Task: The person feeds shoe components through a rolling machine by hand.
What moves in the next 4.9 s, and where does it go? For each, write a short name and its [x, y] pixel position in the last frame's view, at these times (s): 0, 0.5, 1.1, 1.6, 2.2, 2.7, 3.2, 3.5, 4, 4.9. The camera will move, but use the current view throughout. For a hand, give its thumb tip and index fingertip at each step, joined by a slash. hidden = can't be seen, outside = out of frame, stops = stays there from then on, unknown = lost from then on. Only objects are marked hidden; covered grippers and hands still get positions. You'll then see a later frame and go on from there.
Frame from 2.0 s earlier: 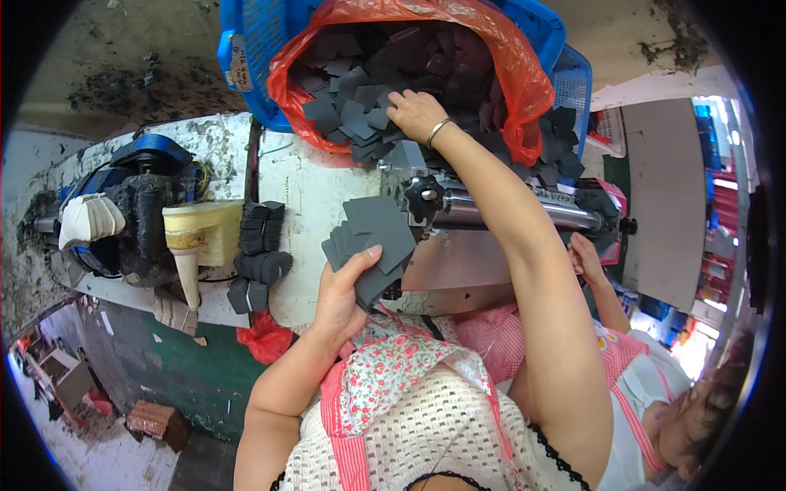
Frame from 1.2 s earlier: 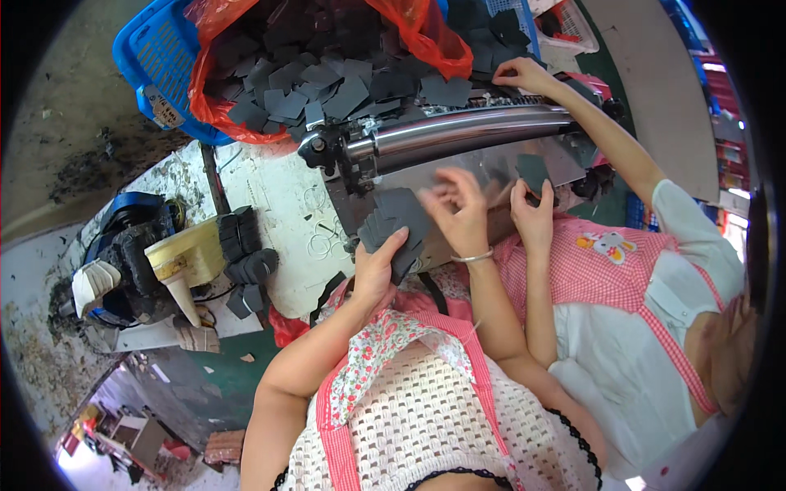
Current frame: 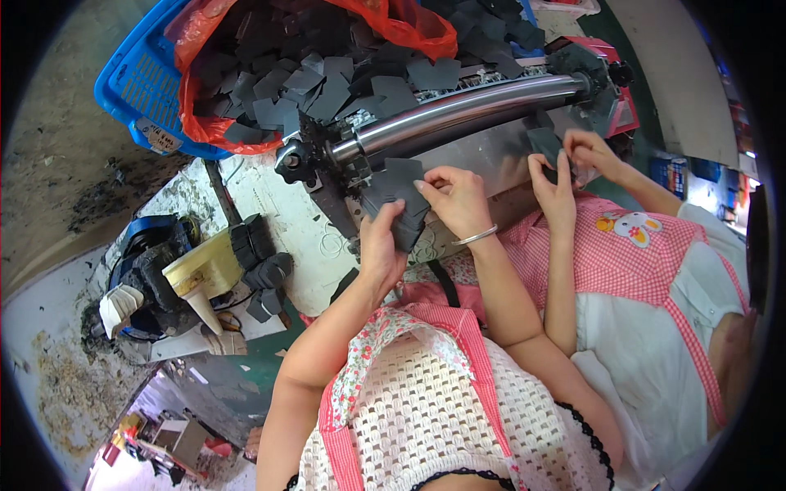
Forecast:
right hand: [418, 184]/[430, 178] [418, 183]/[431, 174] [421, 163]/[436, 167] [428, 158]/[437, 164] [394, 92]/[410, 63] [385, 67]/[397, 46] [374, 85]/[384, 79] [443, 176]/[448, 175] [422, 202]/[433, 194] [425, 156]/[436, 160]

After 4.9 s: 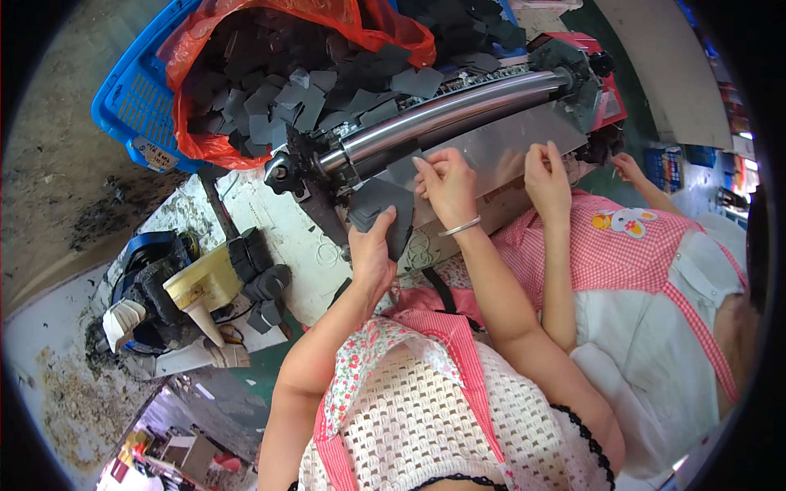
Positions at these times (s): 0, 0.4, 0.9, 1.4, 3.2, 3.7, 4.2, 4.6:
right hand: [412, 163]/[423, 166] [410, 188]/[421, 186] [404, 189]/[419, 188] [403, 170]/[418, 163] [409, 175]/[427, 166] [411, 177]/[423, 177] [403, 181]/[415, 179] [409, 182]/[414, 179]

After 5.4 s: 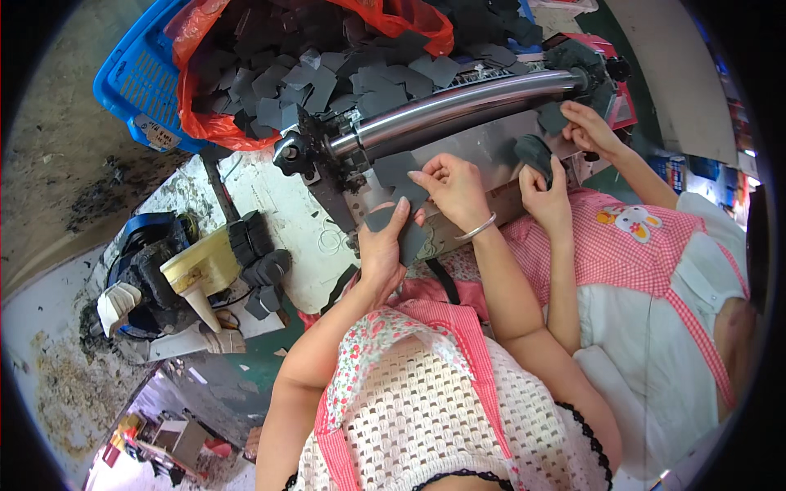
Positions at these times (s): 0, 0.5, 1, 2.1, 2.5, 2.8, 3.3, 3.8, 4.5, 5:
fanned stack of dark gray shoe pieces: [395, 225] [399, 222] [390, 205] [388, 198] [400, 196] [409, 216] [398, 184] hidden hidden hidden
left hand: [404, 203]/[405, 203] [397, 196]/[407, 194] [394, 186]/[403, 187] [391, 181]/[392, 182] [396, 199]/[394, 204] [413, 221]/[411, 223] [408, 196]/[404, 193] [376, 105]/[339, 34] [294, 50]/[291, 12] [278, 57]/[250, 8]
right hand: [411, 175]/[424, 176] [417, 160]/[437, 151] [415, 160]/[428, 165] [416, 188]/[418, 184] [428, 168]/[439, 168] [420, 202]/[425, 197] [414, 185]/[424, 190] [434, 76]/[475, 46] [312, 52]/[304, 33] [271, 44]/[271, 28]

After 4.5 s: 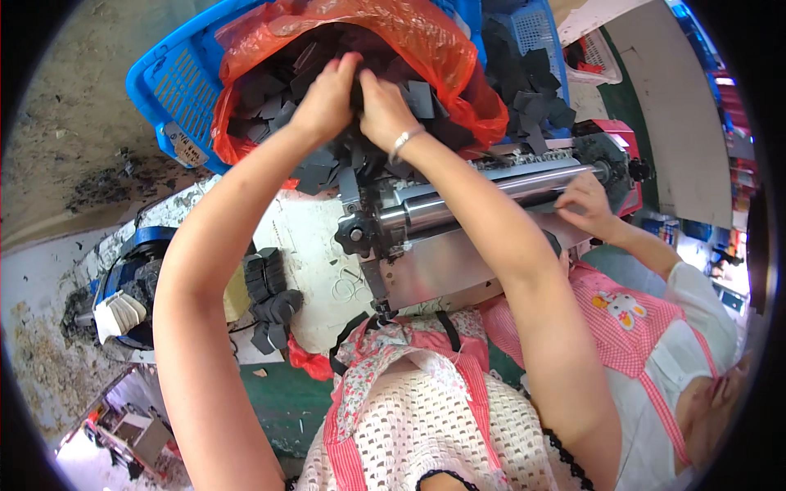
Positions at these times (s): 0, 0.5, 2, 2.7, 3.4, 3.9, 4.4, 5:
left hand: [349, 100]/[356, 58] [331, 102]/[318, 44] [343, 99]/[349, 90] [312, 199]/[299, 186] [337, 204]/[335, 202] [329, 224]/[324, 217] [263, 201]/[258, 199] [240, 177]/[236, 178]
right hand: [368, 108]/[364, 86] [331, 91]/[332, 71] [481, 171]/[473, 157] [340, 64]/[349, 42] [359, 84]/[367, 67] [382, 120]/[385, 102] [375, 129]/[375, 119] [370, 141]/[371, 134]

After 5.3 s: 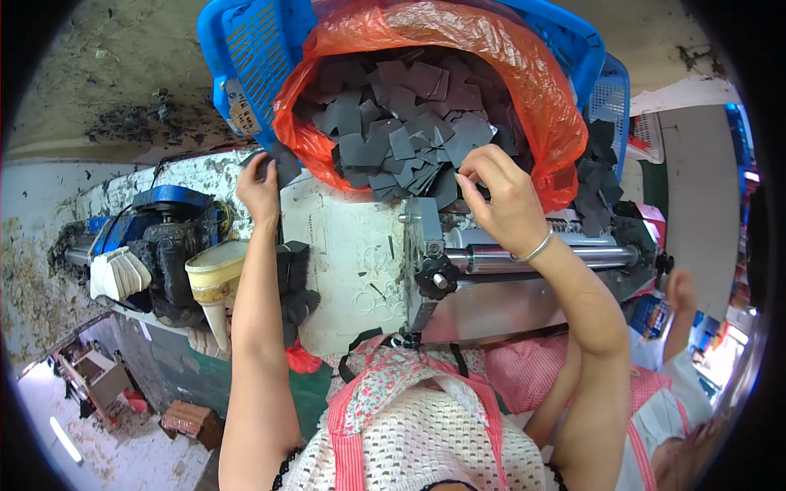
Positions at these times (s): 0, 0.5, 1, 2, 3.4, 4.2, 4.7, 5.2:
rubber-banded bundle of dark shoe pieces: hidden hidden hidden [280, 334] [384, 384] [411, 379] [369, 340] [358, 333]
thick stack of dark gray shoe pieces: hidden hidden hidden hidden hidden hidden [400, 396] [482, 338]
left hand: [273, 162]/[262, 153] [425, 53]/[402, 15] [425, 131]/[429, 92] [297, 339]/[262, 326] [384, 383]/[370, 365] [406, 378]/[392, 355] [353, 331]/[344, 314] [376, 340]/[352, 312]
right hand: [469, 178]/[474, 171] [476, 96]/[486, 72] [466, 99]/[451, 82] [439, 164]/[433, 115] [388, 395]/[411, 348] [424, 393]/[438, 360] [410, 411]/[398, 388] [494, 352]/[499, 331]

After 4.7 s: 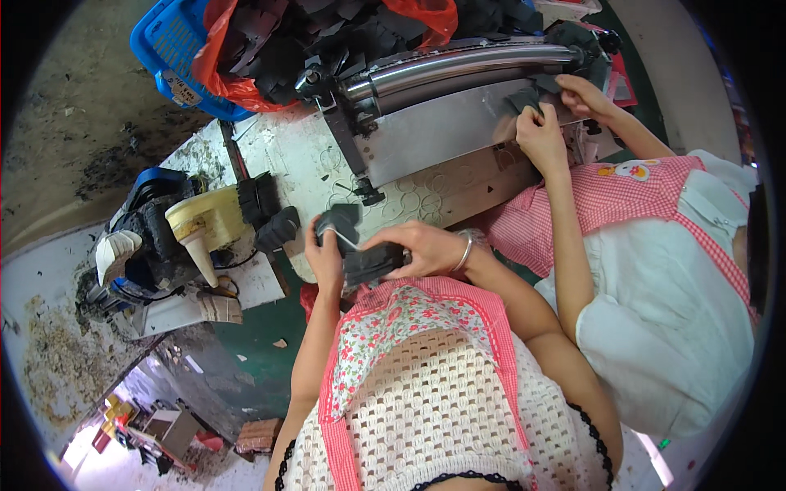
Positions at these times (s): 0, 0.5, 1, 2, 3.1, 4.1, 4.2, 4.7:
rubber-banded bundle of dark shoe pieces: [339, 228] [318, 215] [320, 208] stops
thick stack of dark gray shoe pieces: [373, 261] [424, 154] [399, 169] [396, 143] [395, 140] [396, 150] stops
left hand: [323, 226]/[313, 217] [345, 225]/[311, 204] [410, 178]/[411, 160] [411, 140]/[409, 136] stops
right hand: [393, 278]/[367, 251] [444, 162]/[443, 144] [418, 186]/[419, 173] [424, 131]/[430, 127] [424, 132]/[433, 130] [423, 128]/[436, 130] [428, 121]/[441, 124] [429, 125]/[446, 110]

